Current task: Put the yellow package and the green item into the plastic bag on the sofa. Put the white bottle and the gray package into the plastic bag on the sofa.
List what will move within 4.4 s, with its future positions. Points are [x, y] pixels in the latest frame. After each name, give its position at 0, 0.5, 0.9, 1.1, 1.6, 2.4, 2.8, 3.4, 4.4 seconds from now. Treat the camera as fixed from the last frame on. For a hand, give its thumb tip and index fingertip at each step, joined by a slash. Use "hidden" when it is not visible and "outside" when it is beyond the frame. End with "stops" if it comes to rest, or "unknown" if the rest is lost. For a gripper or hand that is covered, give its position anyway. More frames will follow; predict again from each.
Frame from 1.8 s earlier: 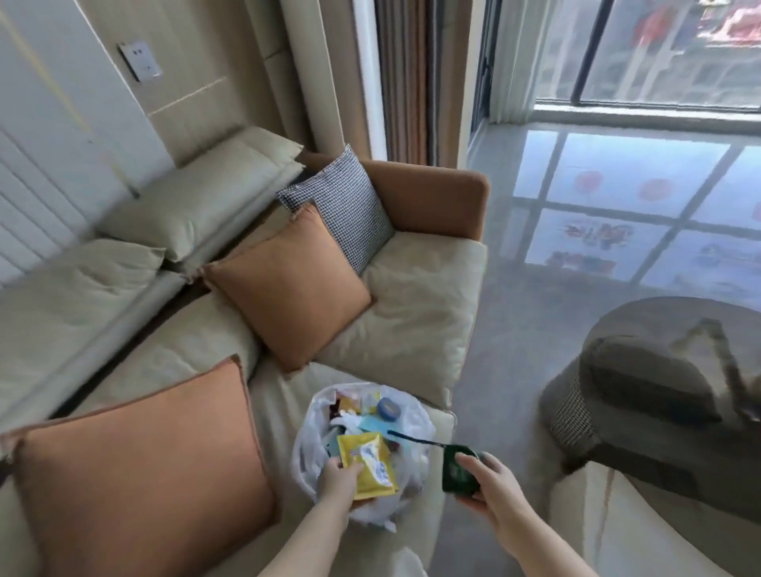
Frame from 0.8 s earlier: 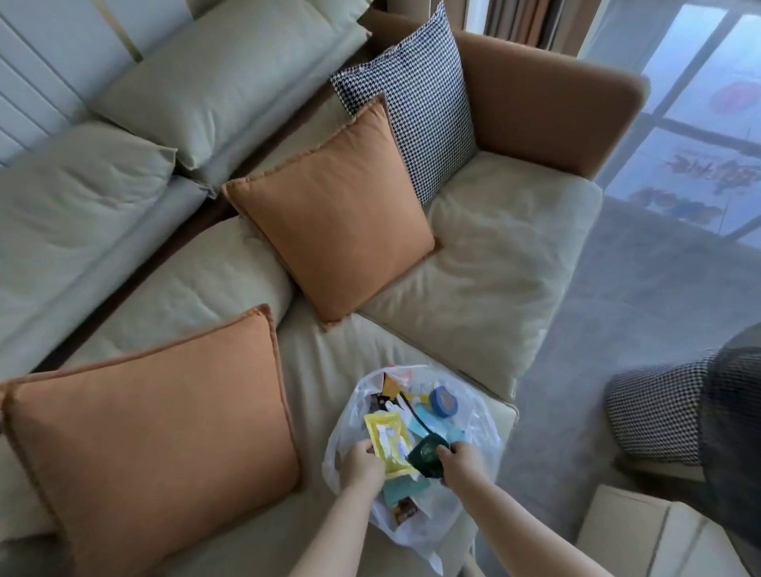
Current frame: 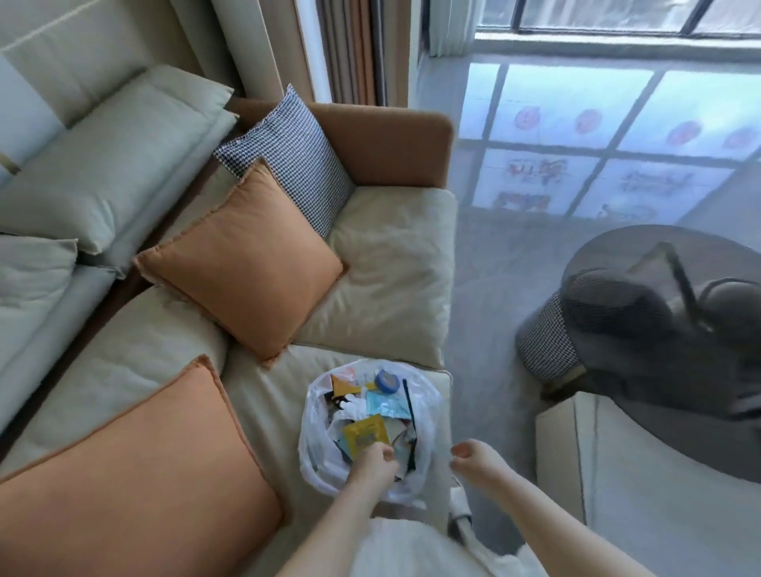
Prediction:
left hand: [393, 459]/[392, 448] [530, 545]/[522, 527] outside outside outside outside outside outside outside
right hand: [450, 461]/[450, 452] [581, 576]/[576, 561] outside outside outside outside outside outside outside

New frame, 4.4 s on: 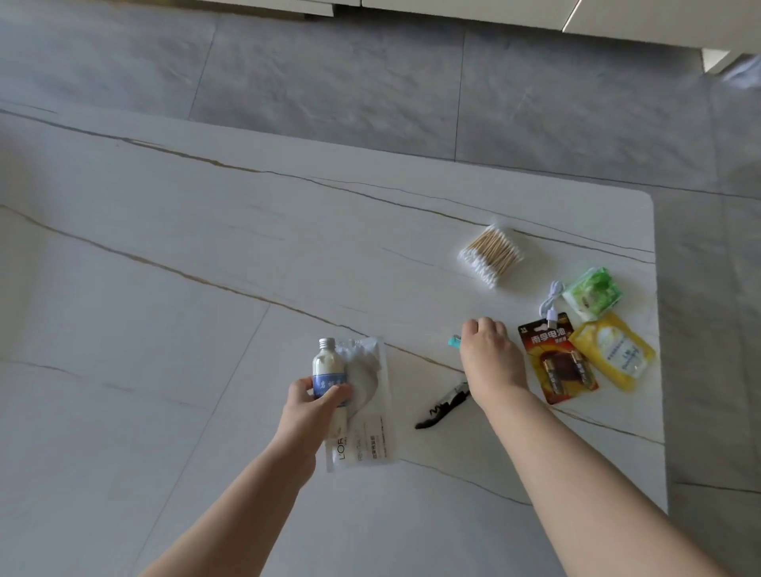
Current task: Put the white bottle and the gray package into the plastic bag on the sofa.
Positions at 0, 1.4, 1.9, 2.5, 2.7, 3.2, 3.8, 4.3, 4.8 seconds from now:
small white bottle with blue label: [329, 378] hidden hidden hidden hidden hidden outside stops
flat gray translucent package: [361, 402] hidden hidden hidden hidden hidden outside stops

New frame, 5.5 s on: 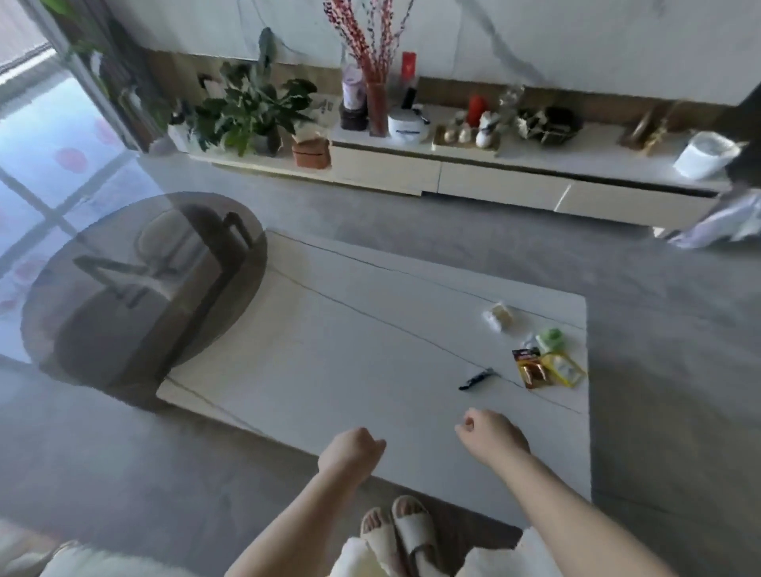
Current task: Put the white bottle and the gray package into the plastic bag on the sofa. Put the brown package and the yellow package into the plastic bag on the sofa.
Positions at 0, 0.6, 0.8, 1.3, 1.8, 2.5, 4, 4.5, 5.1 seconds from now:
black folding corkscrew: [477, 379] [477, 379] [477, 379] [477, 379] [488, 375] [498, 374] [513, 431] [481, 533] outside
brown and red battery pack: [531, 368] [531, 368] [531, 368] [531, 368] [529, 367] [521, 373] [514, 395] [467, 487] outside
yellow sachet with white label: [562, 368] [562, 368] [562, 368] [562, 368] [562, 368] [562, 368] [549, 394] [502, 428] outside
left hand: [380, 440]/[371, 454] [472, 426]/[456, 435] [517, 420]/[503, 430] [529, 378]/[515, 376] [488, 376]/[478, 366] [508, 364]/[506, 375] [514, 399]/[505, 390] [455, 489]/[448, 480] outside
right hand: [459, 421]/[465, 426] [549, 439]/[552, 449] [576, 424]/[573, 423] [577, 387]/[574, 382] [538, 374]/[538, 370] [533, 374]/[535, 372] [557, 394]/[551, 390] [507, 426]/[502, 421] outside

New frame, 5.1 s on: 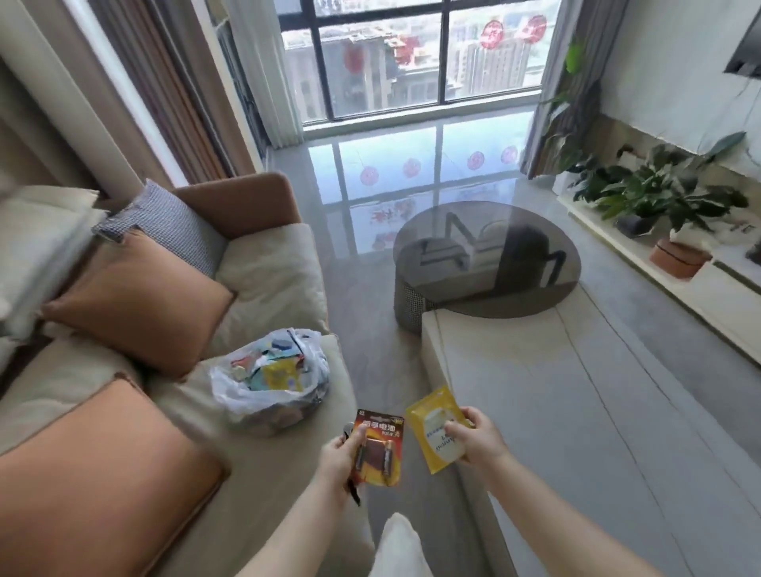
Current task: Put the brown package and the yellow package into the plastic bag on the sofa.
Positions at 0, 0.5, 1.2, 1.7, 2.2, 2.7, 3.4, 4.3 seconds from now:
black folding corkscrew: [352, 482] [268, 441] [221, 360] [227, 361] [232, 361] stops
brown and red battery pack: [377, 447] [276, 400] [241, 347] [254, 346] stops
yellow sachet with white label: [438, 429] [327, 365] [298, 323] [280, 343] [288, 342] stops
white plastic bag: [271, 377] [271, 377] [271, 377] [271, 377] [273, 375] [253, 343] [265, 329] [265, 329]
left hand: [369, 432]/[370, 441] [264, 392]/[262, 411] [237, 346]/[234, 361] [248, 351]/[245, 361] [239, 359]/[215, 367] [193, 341]/[201, 344] [254, 324]/[248, 319] [431, 344]/[418, 351]
right hand: [444, 425]/[445, 416] [330, 360]/[329, 355] [305, 317]/[300, 317] [283, 333]/[285, 336] [285, 335]/[291, 332] [268, 288]/[268, 294] [297, 299]/[296, 286] [465, 338]/[471, 347]

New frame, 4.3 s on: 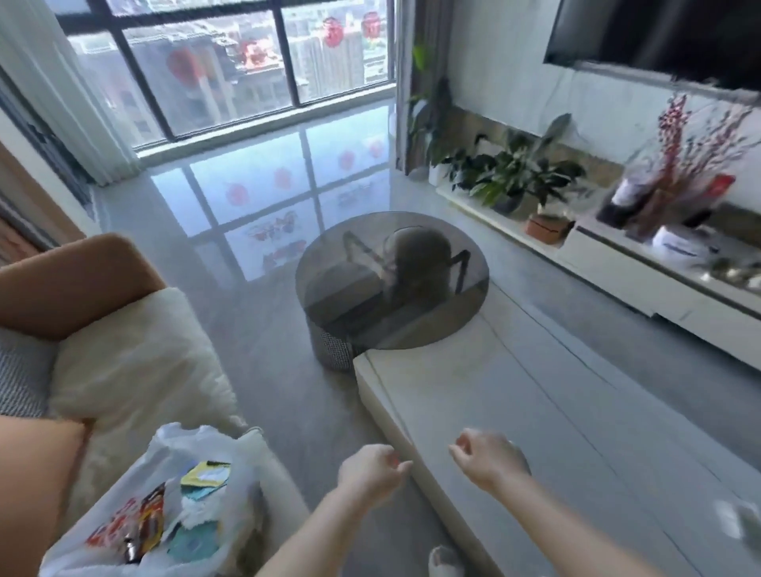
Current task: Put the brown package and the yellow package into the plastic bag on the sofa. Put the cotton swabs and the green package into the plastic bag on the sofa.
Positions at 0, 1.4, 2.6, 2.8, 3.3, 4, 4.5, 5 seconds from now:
pack of cotton swabs: hidden [742, 521] [742, 521] [747, 523] [731, 539] outside outside outside
left hand: [411, 459]/[395, 468] outside outside/[756, 516] [757, 533]/[753, 500] [743, 543]/[727, 526] outside outside outside
right hand: [451, 439]/[457, 441] outside outside outside outside outside outside outside

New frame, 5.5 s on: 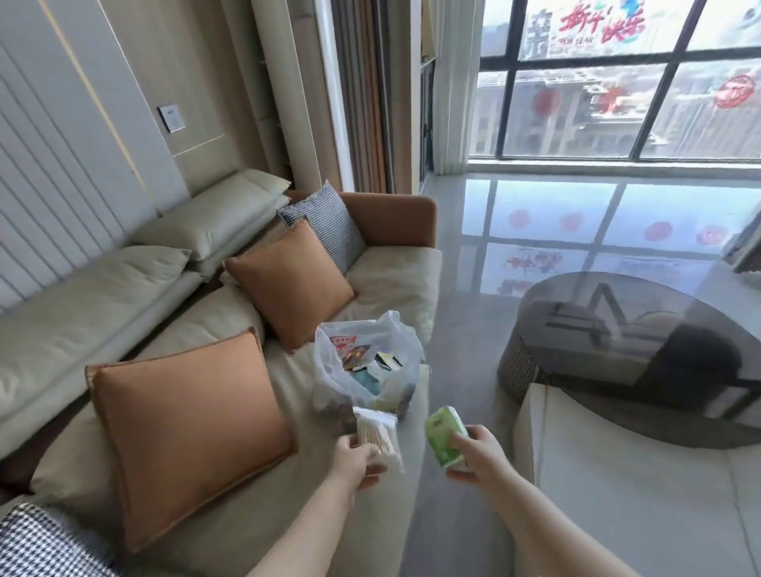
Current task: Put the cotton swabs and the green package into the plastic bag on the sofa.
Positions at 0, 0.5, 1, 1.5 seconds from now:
pack of cotton swabs: [378, 435] [371, 356] [342, 327] [347, 314]
light green tissue pack: [447, 435] [418, 354] [368, 329] [362, 324]
left hand: [374, 452]/[370, 439] [370, 361]/[362, 360] [344, 335]/[346, 336] [349, 330]/[350, 324]
right hand: [449, 441]/[449, 434] [416, 357]/[420, 359] [373, 333]/[372, 334] [368, 327]/[368, 327]

